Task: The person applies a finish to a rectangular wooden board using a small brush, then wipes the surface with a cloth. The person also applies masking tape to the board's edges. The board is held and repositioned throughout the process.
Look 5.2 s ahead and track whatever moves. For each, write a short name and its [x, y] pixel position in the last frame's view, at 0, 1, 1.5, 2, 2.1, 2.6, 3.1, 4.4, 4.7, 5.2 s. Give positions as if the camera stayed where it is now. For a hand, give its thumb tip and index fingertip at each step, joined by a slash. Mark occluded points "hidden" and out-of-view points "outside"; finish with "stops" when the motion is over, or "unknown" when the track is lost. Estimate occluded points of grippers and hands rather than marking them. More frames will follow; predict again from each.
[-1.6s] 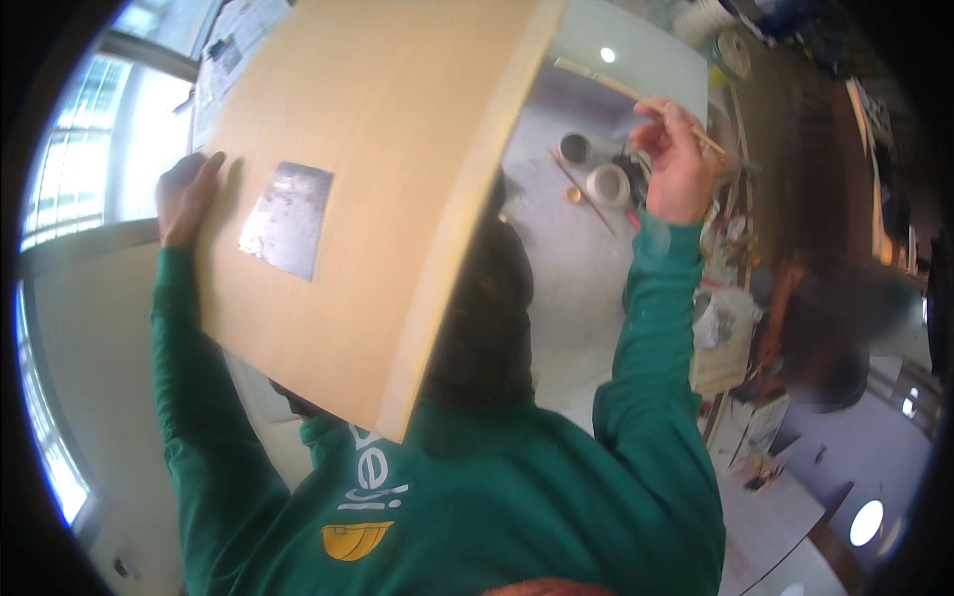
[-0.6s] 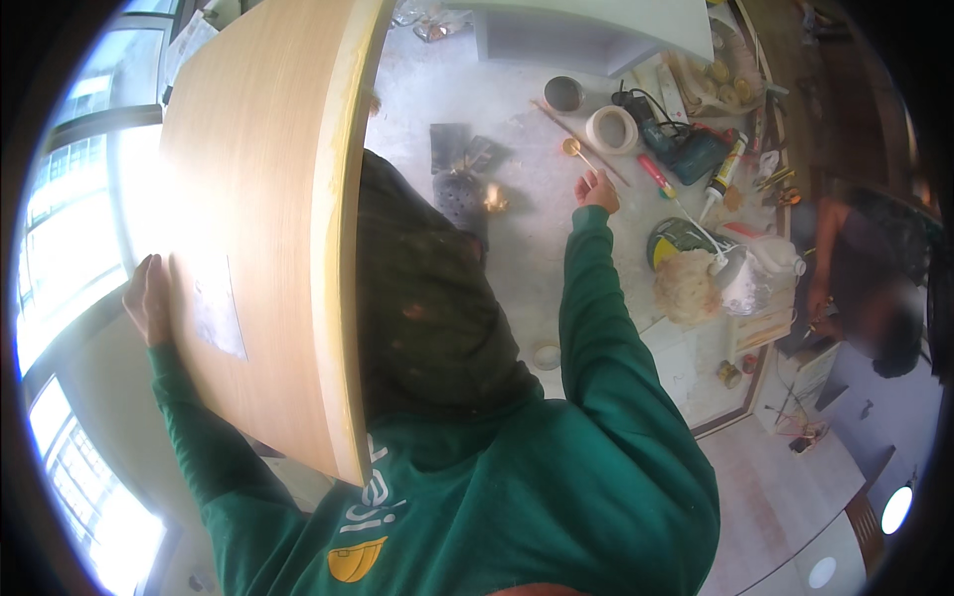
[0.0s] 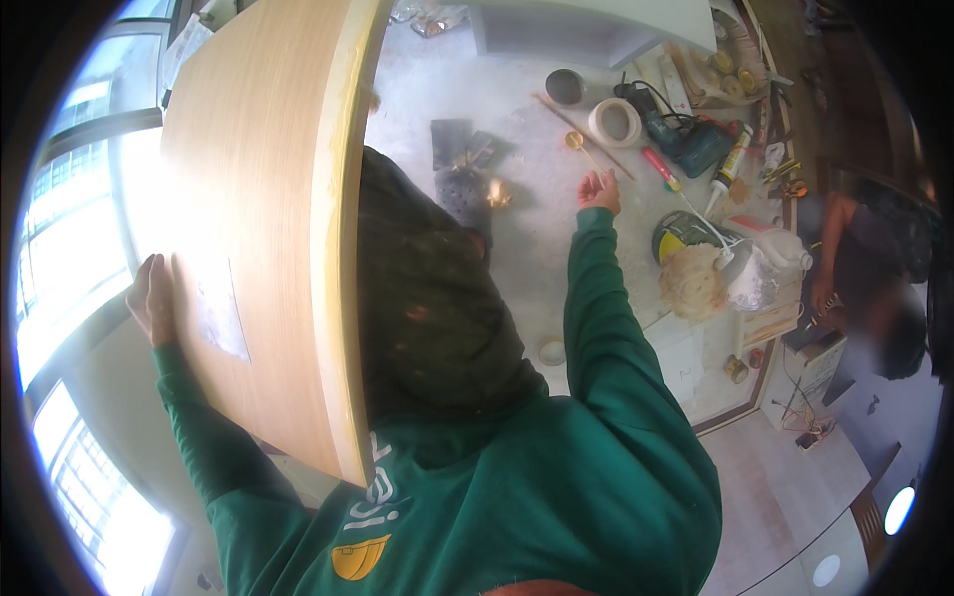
rectangular wooden board: [261, 223] [263, 240] [240, 248] [224, 229] [219, 226] [250, 189] [247, 191] [244, 175] [239, 182] [204, 221]
small crumpled yellowish wad: [498, 192] [498, 192] [518, 178] [419, 109] stops
left hand: [157, 255]/[159, 252] [154, 268]/[154, 263] [153, 312]/[153, 305] [150, 308]/[155, 300] [149, 306]/[153, 298] [144, 278]/[158, 276] [132, 276]/[156, 295] [153, 279]/[175, 290] [162, 285]/[151, 269] [153, 305]/[140, 292]
right hand: [611, 168]/[603, 174] [532, 178]/[537, 176] [521, 166]/[530, 164] [471, 131]/[478, 110] [483, 146]/[487, 130] [561, 202]/[573, 185] [599, 227]/[613, 200] [685, 137]/[685, 132] [717, 148]/[723, 151] [736, 138]/[752, 148]

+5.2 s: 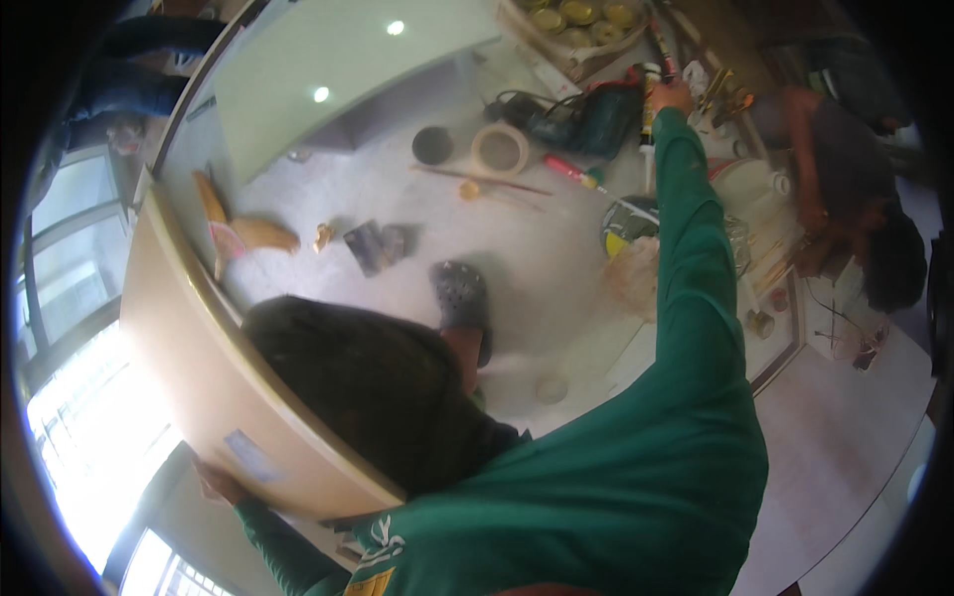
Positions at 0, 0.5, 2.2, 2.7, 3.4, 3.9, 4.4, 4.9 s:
rectangular wooden board: [216, 387] [207, 411] [240, 344] [241, 346] [263, 329] [249, 364] stops
beige wiping cloth: [634, 277] [634, 277] [647, 278] [616, 287] [530, 382] [335, 343] [278, 322] [266, 305]
left hand: [203, 462]/[190, 455] [192, 464]/[185, 460] [197, 445]/[221, 445] [196, 438]/[218, 437] [212, 426]/[194, 412] [196, 442]/[216, 451] [203, 460]/[223, 470] [203, 460]/[218, 460]
right hand: [649, 80]/[673, 79] [481, 227]/[480, 220] [671, 288]/[674, 286] [661, 259]/[653, 248] [532, 344]/[504, 323] [295, 327]/[288, 297] [225, 315]/[229, 300] [208, 294]/[214, 277]

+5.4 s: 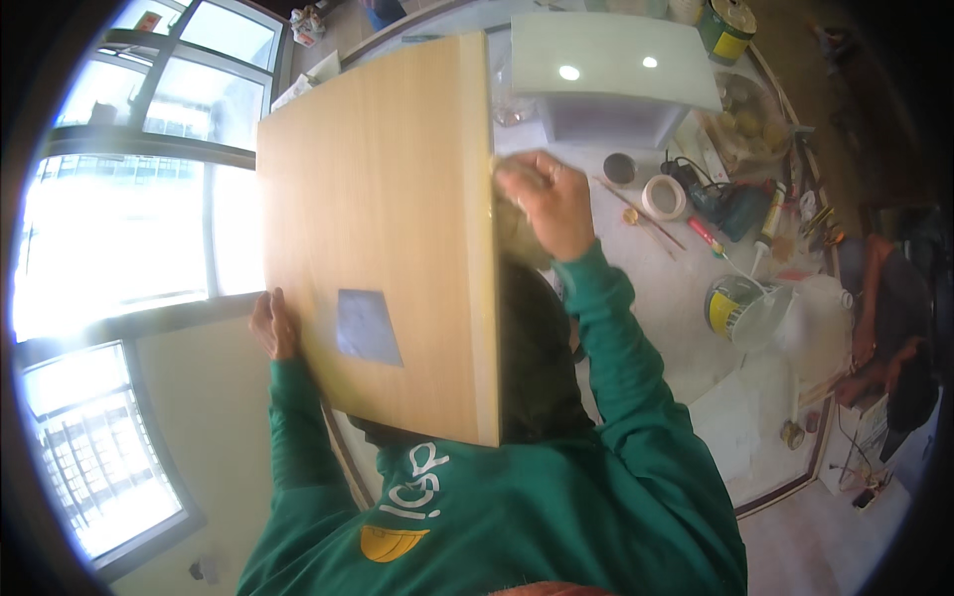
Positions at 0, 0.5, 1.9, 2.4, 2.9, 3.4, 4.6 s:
rectangular wooden board: [380, 238] [388, 219] [419, 218] [429, 214] [436, 210] [425, 219] [393, 242]
beige wiping cloth: [517, 216] [524, 111] [584, 307] [790, 332] [606, 263] [577, 269] [567, 213]
left hand: [274, 287]/[280, 307] [277, 278]/[285, 293] [292, 259]/[303, 275] [308, 263]/[301, 242] [301, 252]/[304, 234] [289, 266]/[308, 286] [277, 344]/[290, 321]
right hand: [505, 172]/[501, 171] [506, 57]/[507, 61] [603, 270]/[576, 212] [908, 299]/[819, 81] [625, 197]/[580, 185] [602, 194]/[533, 187] [574, 117]/[509, 131]

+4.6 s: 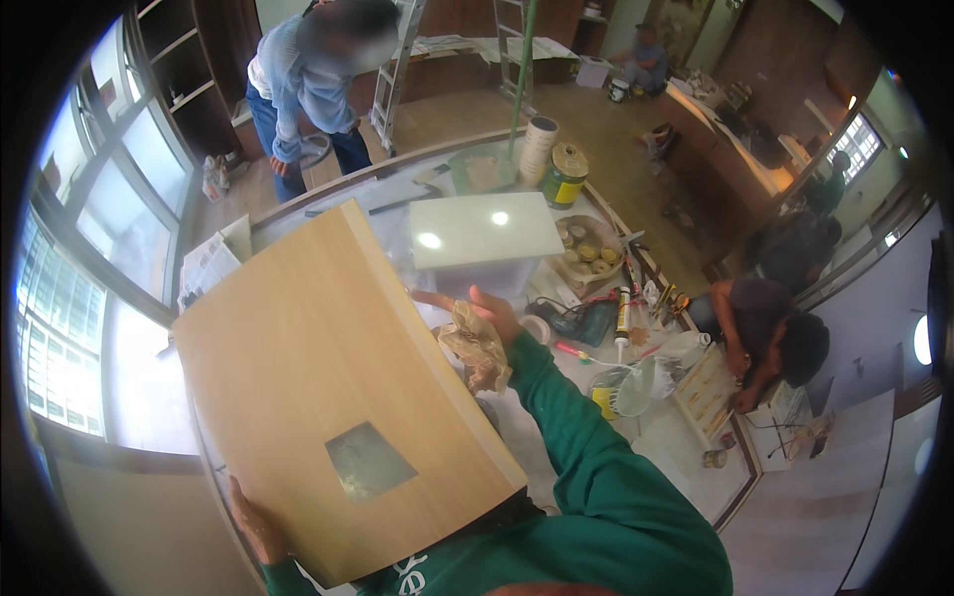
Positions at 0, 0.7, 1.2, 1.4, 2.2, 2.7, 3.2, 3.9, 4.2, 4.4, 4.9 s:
rectangular wooden board: [331, 395] [340, 387] [335, 392] [337, 392] [320, 427] [301, 443] [309, 454] [313, 456] [313, 456] [314, 454] [319, 447]
beige wiping cloth: [474, 347] [484, 347] [500, 353] [524, 358] [536, 469] [513, 503] [496, 494] [483, 472] [502, 502] [477, 467] [477, 460]
left hand: [235, 486]/[239, 468] [229, 470]/[222, 449] [213, 350]/[188, 335] [238, 291]/[214, 276] [242, 241]/[242, 233] [236, 236]/[238, 227] [249, 239]/[245, 241] [253, 242]/[250, 243] [253, 242]/[250, 242] [253, 240]/[250, 240] [246, 243]/[243, 242]
right hand: [473, 281]/[425, 297] [485, 284]/[431, 301] [504, 296]/[454, 309] [532, 313]/[501, 316] [538, 449]/[528, 444] [503, 501]/[498, 496] [480, 485]/[475, 481] [468, 467]/[464, 463] [484, 494]/[480, 489] [465, 461]/[462, 456] [460, 451]/[456, 448]

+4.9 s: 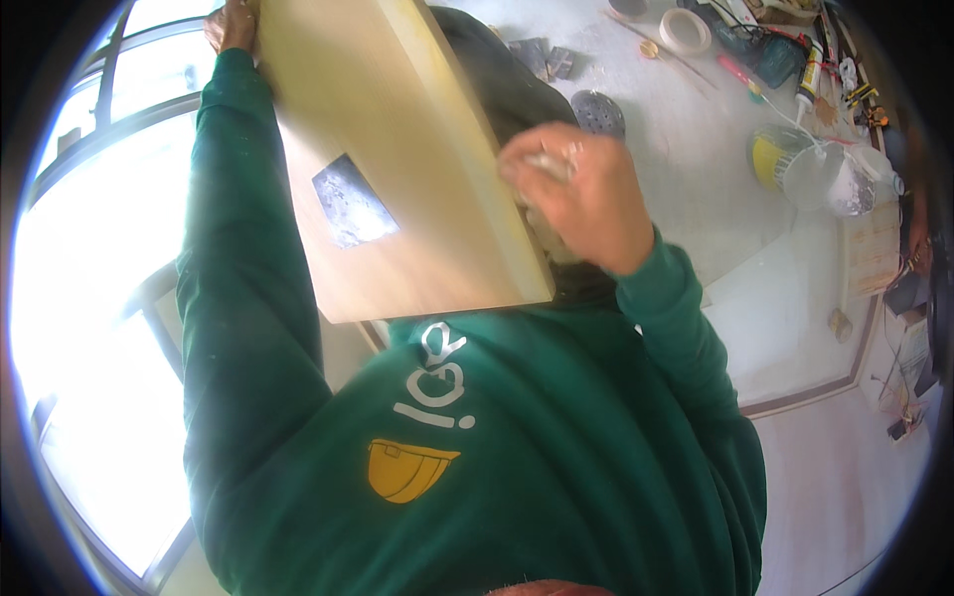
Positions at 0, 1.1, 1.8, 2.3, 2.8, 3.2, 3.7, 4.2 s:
rectangular wooden board: [388, 156] [393, 131] [422, 142] [418, 125] [422, 105] [402, 139] [426, 166] [390, 151]
beige wiping cloth: [544, 186] [495, 57] [625, 331] [582, 303] [664, 101] outside outside [741, 31]
left hand: outside outside outside outside [240, 29]/[222, 15] [226, 160]/[210, 142] [244, 237]/[289, 212] [308, 311]/[326, 282]
right hand: [513, 167]/[514, 160] outside/[442, 3] [613, 277]/[584, 266] [584, 255]/[553, 208] [673, 30]/[628, 22] outside outside outside

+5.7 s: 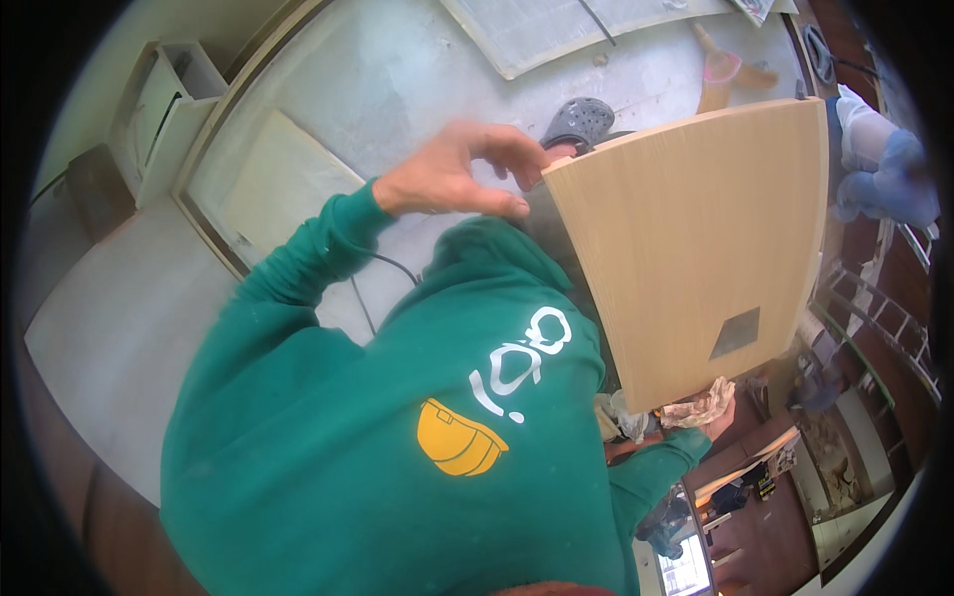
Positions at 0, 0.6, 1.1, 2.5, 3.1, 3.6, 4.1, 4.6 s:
rectangular wooden board: [701, 238] [700, 237] [658, 252] [674, 251] [658, 219] [642, 229] [645, 226] [646, 221]
beige wiping cloth: [696, 407] [695, 399] [656, 417] [592, 419] [592, 389] [602, 387] [641, 386] [639, 401]
left hand: [525, 208]/[544, 173] [547, 167]/[546, 151] [532, 164]/[518, 115] [527, 257]/[572, 242] [554, 179]/[643, 115] [540, 119]/[521, 78] [522, 224]/[547, 140] [488, 207]/[526, 131]
right hand: [731, 391]/[721, 381] [726, 384]/[719, 366] [679, 401]/[695, 389] [609, 411]/[620, 405] [626, 380]/[622, 367] [642, 372]/[630, 362] [677, 370]/[673, 358] [666, 383]/[670, 372]

